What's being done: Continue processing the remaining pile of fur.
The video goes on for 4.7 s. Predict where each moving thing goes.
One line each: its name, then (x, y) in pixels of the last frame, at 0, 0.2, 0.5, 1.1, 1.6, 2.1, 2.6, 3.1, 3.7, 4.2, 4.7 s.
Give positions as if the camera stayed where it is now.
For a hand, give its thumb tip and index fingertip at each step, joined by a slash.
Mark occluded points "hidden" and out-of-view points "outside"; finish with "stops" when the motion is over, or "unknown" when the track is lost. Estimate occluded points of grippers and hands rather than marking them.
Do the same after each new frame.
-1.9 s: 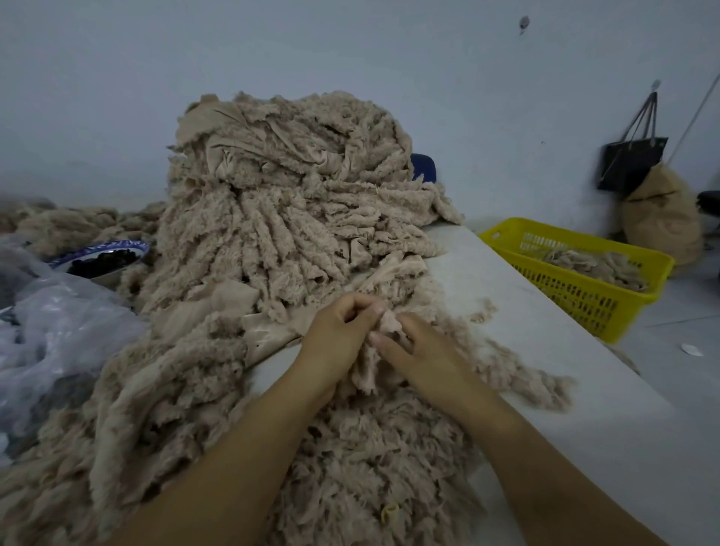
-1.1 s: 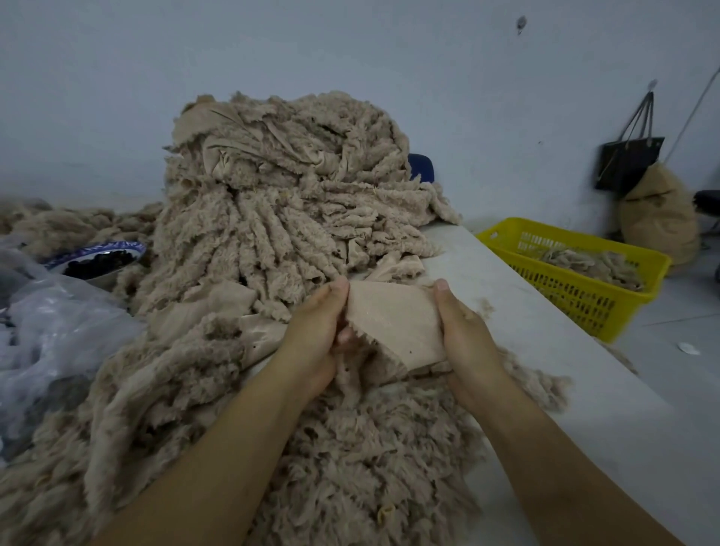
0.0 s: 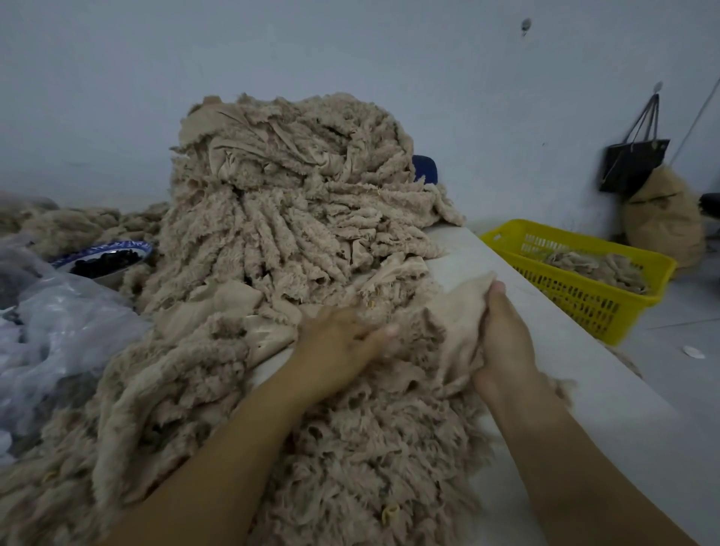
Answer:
beige fur piece: (452, 329) (426, 326) (378, 312) (380, 302) (395, 326) (601, 241) hidden hidden hidden hidden hidden
beige fur piece with narrow tail: hidden hidden hidden hidden hidden hidden (370, 318) (400, 312) (416, 319) (366, 305) (353, 301)
left hand: (400, 324)/(378, 358) (437, 338)/(391, 367) (363, 262)/(369, 294) (338, 269)/(333, 270) (401, 310)/(405, 321) (332, 297)/(340, 313) (361, 300)/(359, 323) (349, 323)/(364, 302) (375, 339)/(383, 302) (346, 267)/(368, 270) (327, 273)/(334, 279)
right hand: (491, 282)/(457, 283) (451, 272)/(426, 277) (384, 328)/(379, 337) (434, 286)/(409, 289) (396, 309)/(391, 287) (541, 274)/(509, 272) (409, 299)/(386, 319) (449, 287)/(431, 284) (451, 288)/(434, 279) (375, 327)/(372, 331) (419, 293)/(415, 308)

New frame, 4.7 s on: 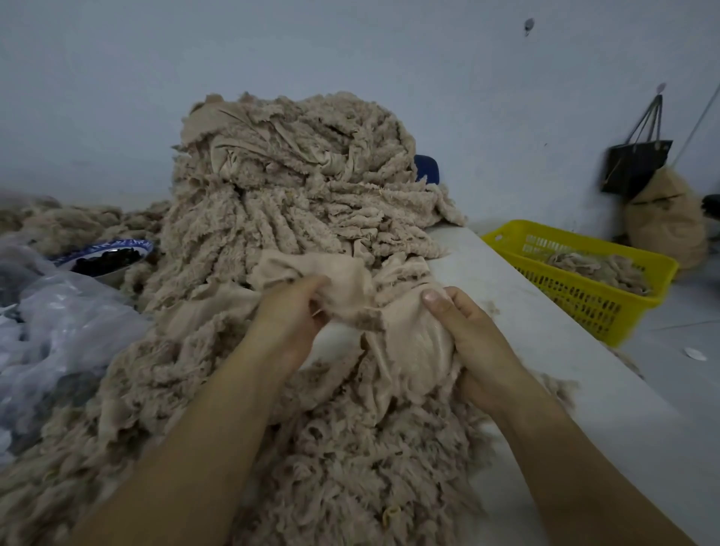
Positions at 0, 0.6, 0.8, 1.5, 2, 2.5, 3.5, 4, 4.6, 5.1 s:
beige fur piece with narrow tail: (354, 302) (325, 274) (347, 285) (438, 309) (559, 317) stops
beige fur piece: hidden hidden hidden hidden (374, 356) (389, 328) (391, 350) (398, 342) (389, 340) (351, 338)
left hand: (328, 273)/(335, 279) (302, 263)/(322, 269) (323, 267)/(341, 273) (363, 283)/(379, 298) (355, 318)/(358, 337) (317, 314)/(327, 322) (380, 329)/(346, 389) (404, 354)/(387, 349) (341, 311)/(383, 324) (345, 315)/(374, 329)
right hand: (422, 293)/(417, 309) (472, 269)/(483, 313) (449, 279)/(416, 317) (450, 281)/(424, 286) (378, 333)/(377, 351) (477, 289)/(467, 315) (413, 324)/(417, 324) (410, 328)/(393, 310) (425, 291)/(395, 317) (356, 340)/(356, 337)

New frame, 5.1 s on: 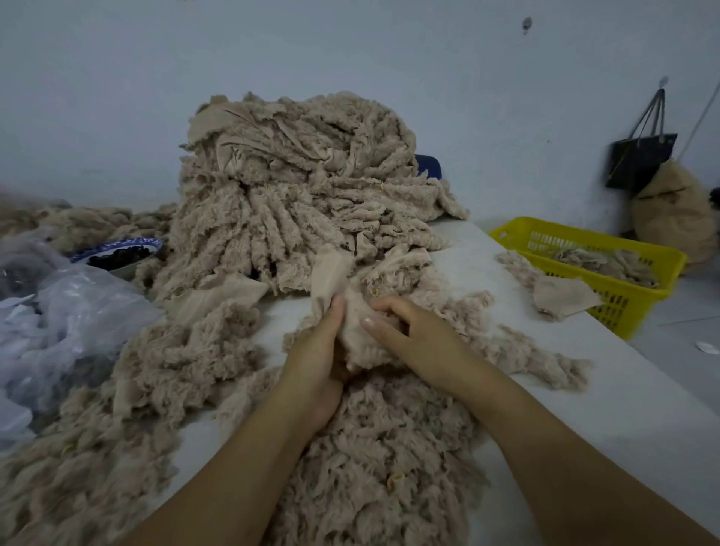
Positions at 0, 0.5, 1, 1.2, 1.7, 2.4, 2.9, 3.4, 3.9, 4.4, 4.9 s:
beige fur piece: (354, 317) (376, 333) (395, 353) (376, 340) (384, 347) (348, 341) (377, 340) (351, 339) (349, 320) (400, 294) hidden
left hand: (348, 295)/(376, 309) (328, 281)/(354, 300) (390, 312)/(379, 338) (361, 305)/(375, 315) (377, 306)/(397, 311) (344, 296)/(373, 300) (367, 303)/(395, 309) (336, 286)/(359, 296) (328, 288)/(365, 287) (355, 293)/(374, 286) (378, 339)/(387, 344)
right hand: (359, 318)/(358, 315) (408, 280)/(391, 284) (387, 284)/(378, 281) (385, 294)/(388, 317) (401, 270)/(391, 304) (362, 312)/(356, 293) (414, 275)/(416, 313) (464, 268)/(457, 306) (405, 278)/(376, 281) (411, 275)/(403, 287) (415, 328)/(423, 327)

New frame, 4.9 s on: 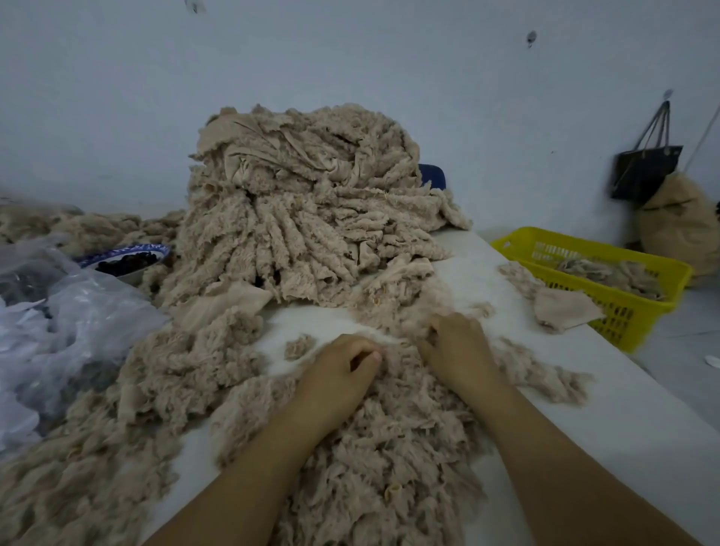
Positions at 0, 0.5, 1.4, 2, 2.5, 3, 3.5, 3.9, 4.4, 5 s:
beige fur piece: (396, 362) (415, 324) (389, 322) (376, 339) (387, 328) (369, 331) (348, 336) (361, 318) (354, 302) (398, 326)
left hand: (378, 348)/(388, 354) (414, 301)/(406, 316) (331, 294)/(332, 298) (349, 308)/(357, 292) (398, 326)/(397, 337) (333, 278)/(382, 298) (324, 289)/(339, 272) (327, 300)/(339, 291) (321, 278)/(343, 287) (343, 276)/(369, 297)
right hand: (416, 338)/(424, 337) (428, 294)/(406, 290) (455, 280)/(436, 283) (437, 299)/(422, 307) (411, 314)/(390, 327) (416, 309)/(394, 328) (396, 297)/(387, 300) (390, 299)/(403, 336) (424, 276)/(439, 332) (404, 326)/(388, 317)

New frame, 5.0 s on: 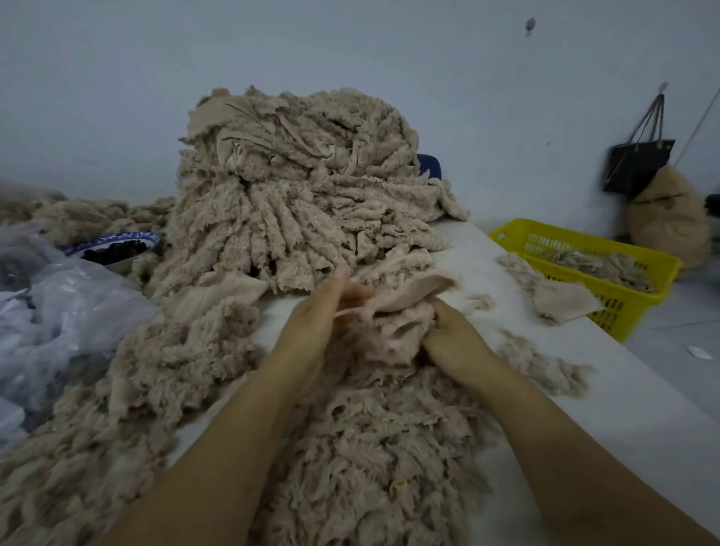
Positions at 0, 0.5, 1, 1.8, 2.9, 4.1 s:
beige fur piece: hidden (347, 335) (389, 321) (363, 324) (315, 316) (373, 297)
left hand: (345, 267)/(371, 288) (351, 294)/(336, 315) (374, 322)/(360, 325) (345, 281)/(365, 299) (285, 275)/(320, 274) (333, 279)/(343, 279)
right hand: (405, 318)/(389, 308) (377, 308)/(373, 301) (452, 275)/(447, 284) (471, 277)/(466, 271) (455, 262)/(454, 293) (419, 299)/(406, 272)

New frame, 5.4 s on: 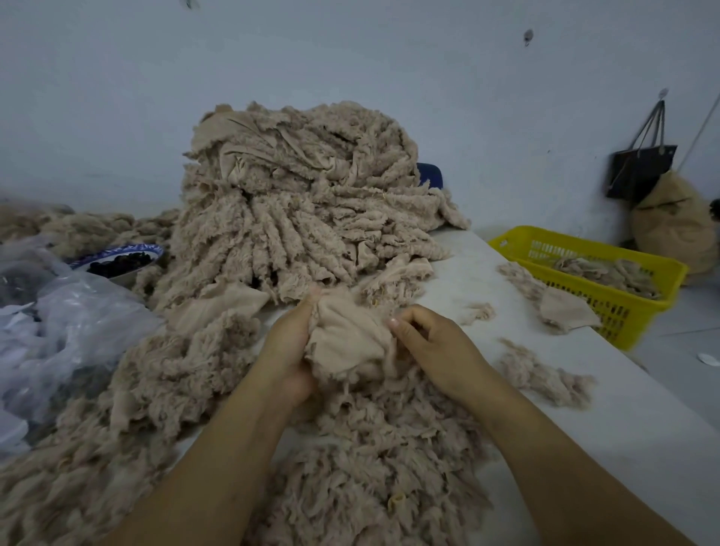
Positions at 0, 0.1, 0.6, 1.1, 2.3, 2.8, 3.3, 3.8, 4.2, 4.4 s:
beige fur piece: (349, 338) (338, 328) (351, 340) (376, 360) (368, 323) (355, 325) (331, 319) (365, 300) (370, 311) (384, 312)
left hand: (320, 286)/(349, 307) (311, 283)/(345, 300) (344, 289)/(376, 310) (405, 328)/(395, 329) (361, 294)/(375, 298) (330, 285)/(349, 299) (285, 289)/(335, 286) (287, 289)/(316, 285) (338, 298)/(340, 302) (413, 332)/(398, 297)
right hand: (389, 317)/(398, 342) (398, 303)/(390, 326) (382, 309)/(381, 296) (398, 304)/(402, 330) (391, 300)/(366, 311) (398, 288)/(431, 330) (386, 311)/(381, 327) (444, 285)/(423, 285) (426, 289)/(402, 292) (406, 289)/(384, 308)

